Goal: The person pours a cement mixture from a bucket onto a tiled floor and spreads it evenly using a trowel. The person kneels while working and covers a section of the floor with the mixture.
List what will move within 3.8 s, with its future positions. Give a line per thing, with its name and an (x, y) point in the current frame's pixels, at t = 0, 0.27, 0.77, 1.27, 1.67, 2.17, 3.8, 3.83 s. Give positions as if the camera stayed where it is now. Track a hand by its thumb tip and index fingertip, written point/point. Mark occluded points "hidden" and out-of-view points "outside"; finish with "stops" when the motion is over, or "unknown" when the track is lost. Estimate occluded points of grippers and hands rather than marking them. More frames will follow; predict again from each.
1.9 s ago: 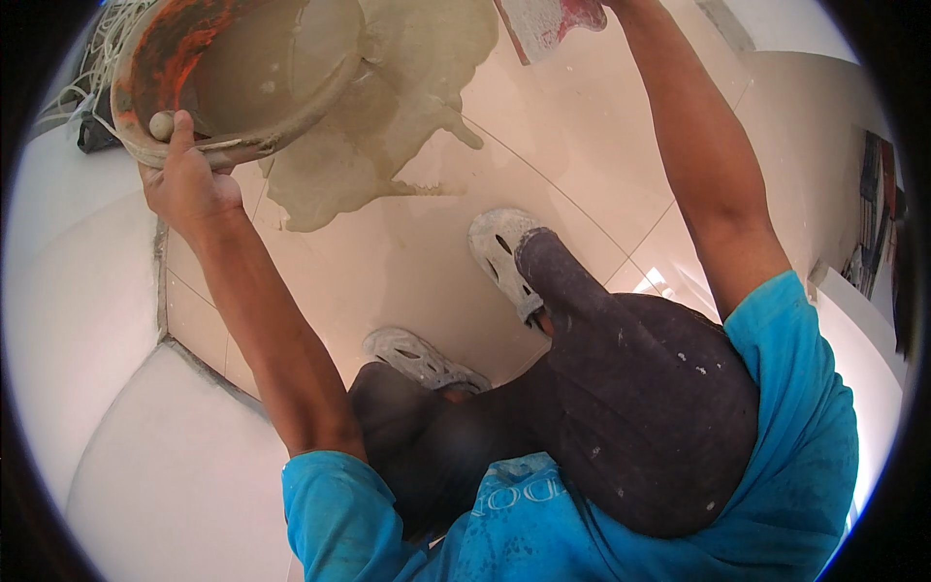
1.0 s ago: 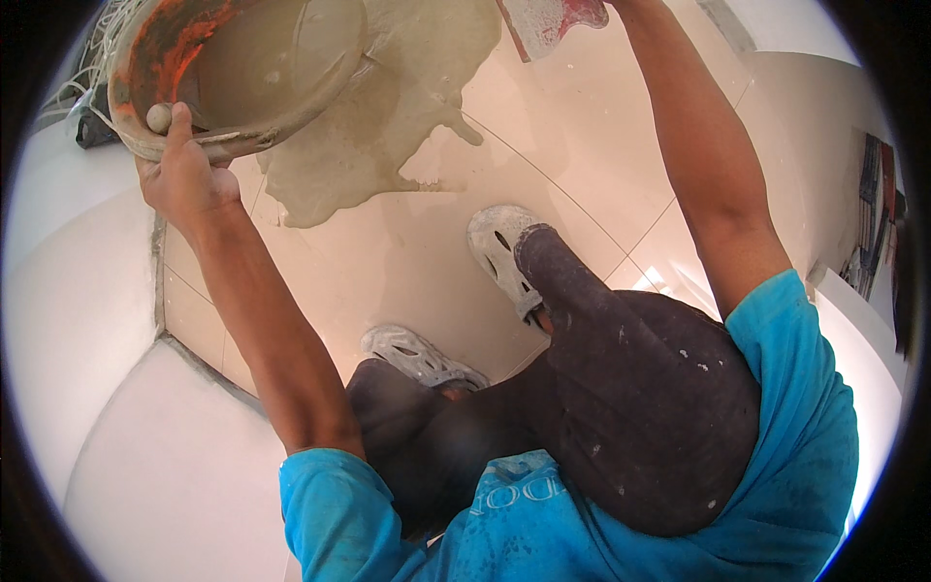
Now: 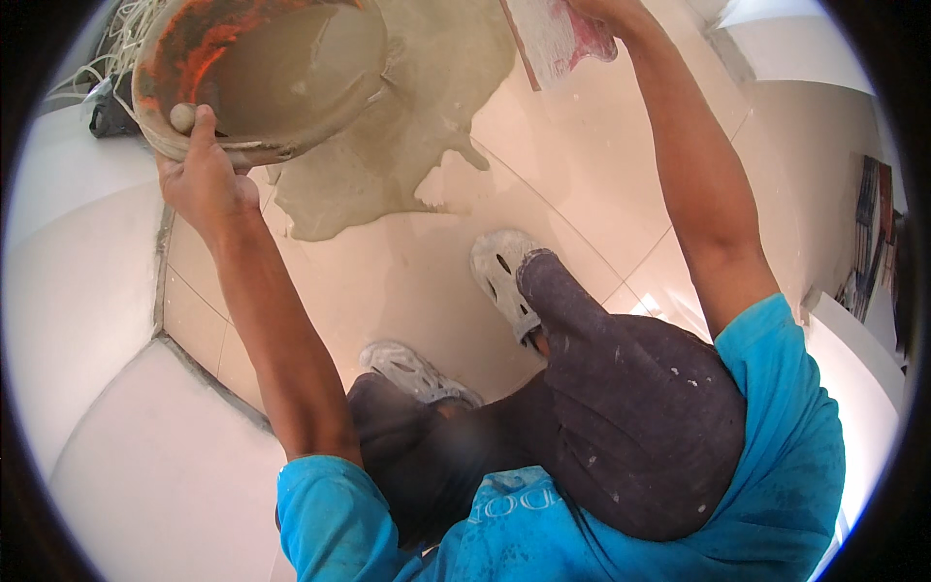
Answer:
orange cement-stained bucket: (259, 73) (257, 72) (255, 74) (253, 76) (260, 74) (255, 84) (214, 306) (213, 308)
red and white flat trowel: (560, 35) (559, 43) (559, 49) (559, 49) (560, 45) (561, 39) outside outside
left hand: (208, 109)/(183, 104) (205, 107)/(179, 103) (207, 105)/(175, 101) (205, 106)/(171, 101) (210, 104)/(180, 99) (194, 128)/(176, 120) (222, 362)/(223, 359) (222, 362)/(223, 360)

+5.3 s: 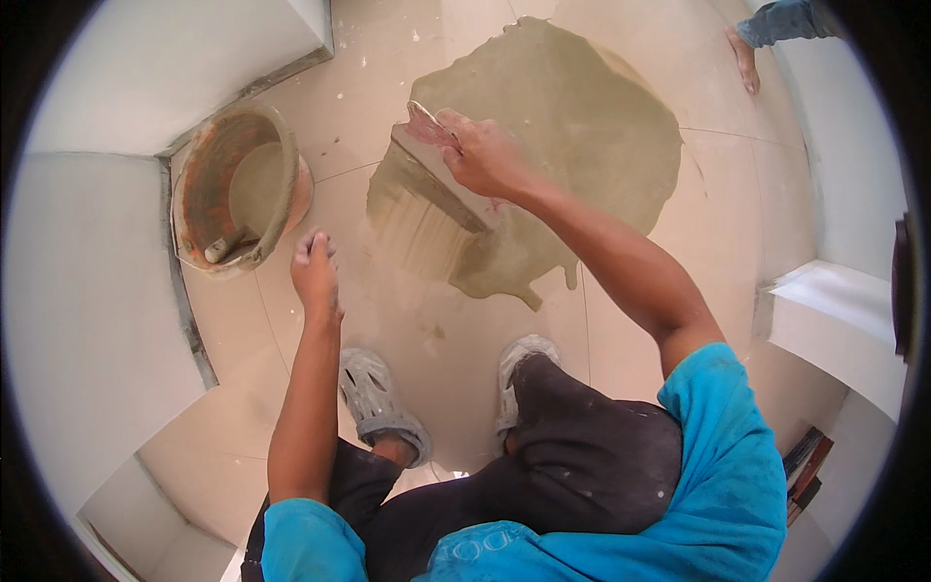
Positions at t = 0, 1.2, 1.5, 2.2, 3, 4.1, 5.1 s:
red and white flat trowel: (441, 167) (385, 169) (386, 163) (408, 167) (671, 369) (667, 170) (657, 87)
left hand: (317, 234)/(317, 230) (293, 81)/(310, 80) (298, 109)/(303, 103) (370, 170)/(325, 169) (374, 169)/(314, 170) (359, 176)/(306, 181) unknown
right hand: (451, 155)/(437, 134) (343, 180)/(351, 158) (345, 168)/(354, 142) (356, 163)/(374, 135) (678, 383)/(690, 382) (686, 169)/(708, 161) (676, 63)/(681, 60)

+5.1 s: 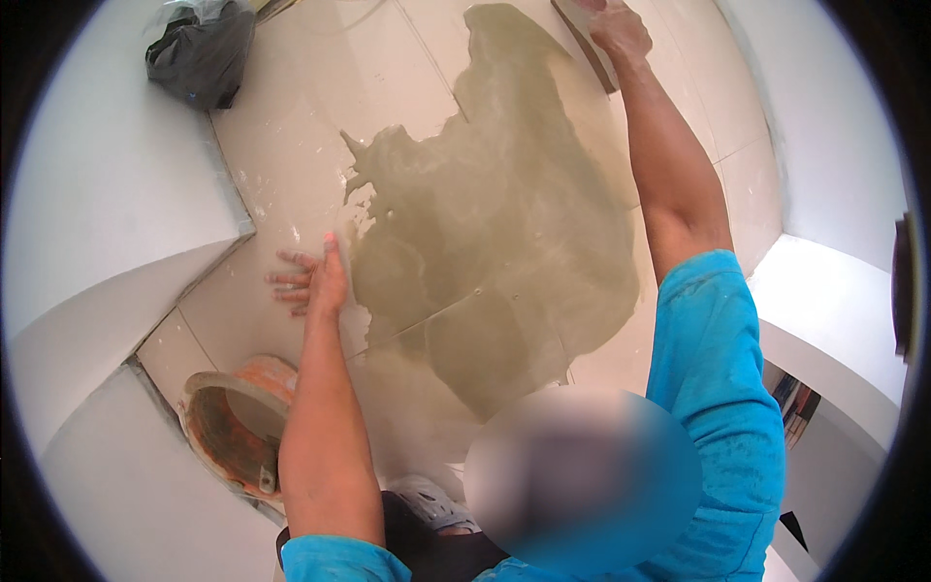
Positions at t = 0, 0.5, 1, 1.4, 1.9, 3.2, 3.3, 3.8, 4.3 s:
red and white flat trowel: (589, 32) (513, 43) (496, 59) (484, 68) (607, 65) (505, 76) (492, 82) (471, 103) (444, 133)
right hand: (599, 2)/outside outside outside outside (592, 5)/(618, 17) (479, 2)/(493, 6) (469, 6)/(482, 9) outside (487, 146)/(472, 118)

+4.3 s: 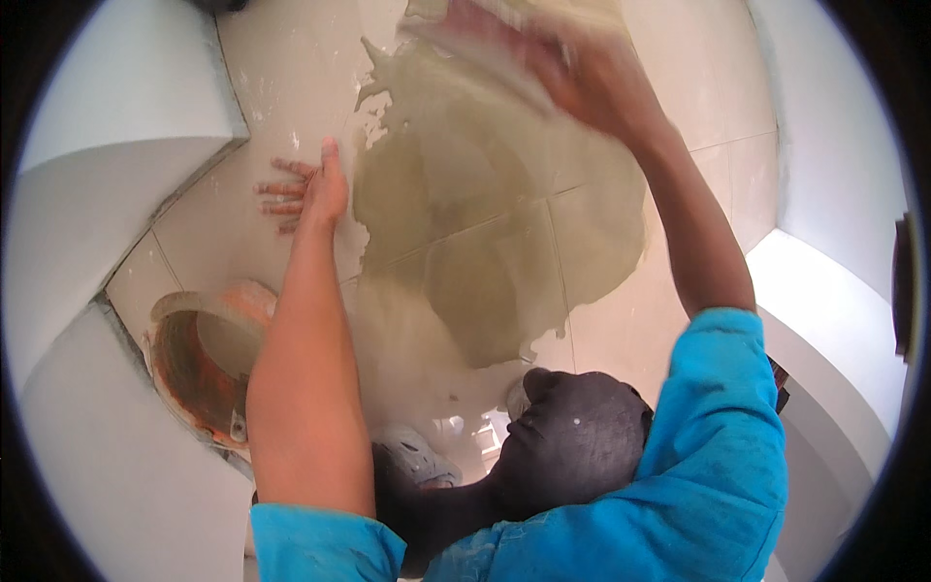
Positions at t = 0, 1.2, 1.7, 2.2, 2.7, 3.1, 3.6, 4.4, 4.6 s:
red and white flat trowel: (483, 51) (468, 138) (437, 73) (476, 344) (460, 224) (487, 86) outside hidden hidden
right hand: (529, 72)/(516, 42) (485, 120)/(480, 98) (461, 27)/(463, 8) (506, 339)/(479, 327) (482, 222)/(463, 198) (507, 66)/(487, 43) outside outside outside

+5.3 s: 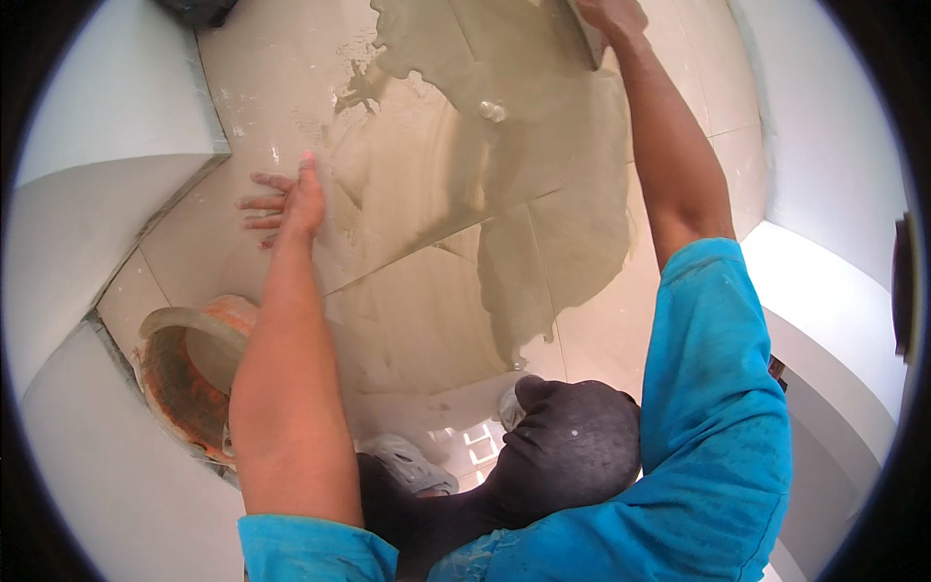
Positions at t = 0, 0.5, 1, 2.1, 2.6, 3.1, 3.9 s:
red and white flat trowel: (588, 29) (533, 34) outside (357, 56) (479, 46) (532, 365) (566, 153)
right hand: outside outside outside (369, 18)/(375, 5) (513, 72)/(508, 57) (543, 399)/(517, 389) (593, 178)/(588, 141)

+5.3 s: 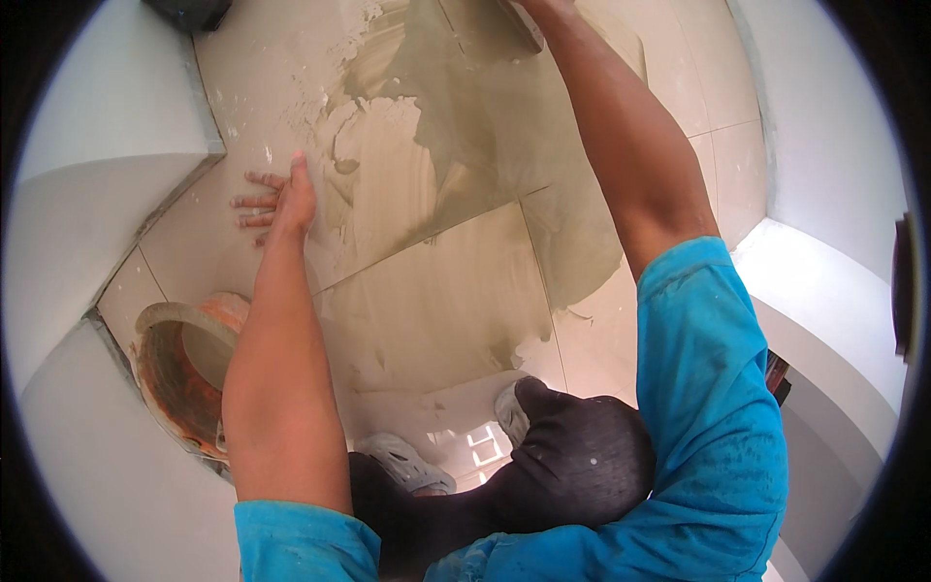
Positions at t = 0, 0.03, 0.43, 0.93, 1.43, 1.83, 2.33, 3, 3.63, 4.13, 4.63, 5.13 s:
red and white flat trowel: (521, 22) (518, 21) (494, 23) (475, 31) outside outside (447, 175) (373, 132) (374, 17) (407, 223) (453, 159) (602, 343)
right hand: outside outside outside outside outside outside (455, 218)/(431, 195) (348, 169)/(336, 134) outside (394, 203)/(382, 164) (450, 177)/(428, 140) (607, 369)/(596, 359)

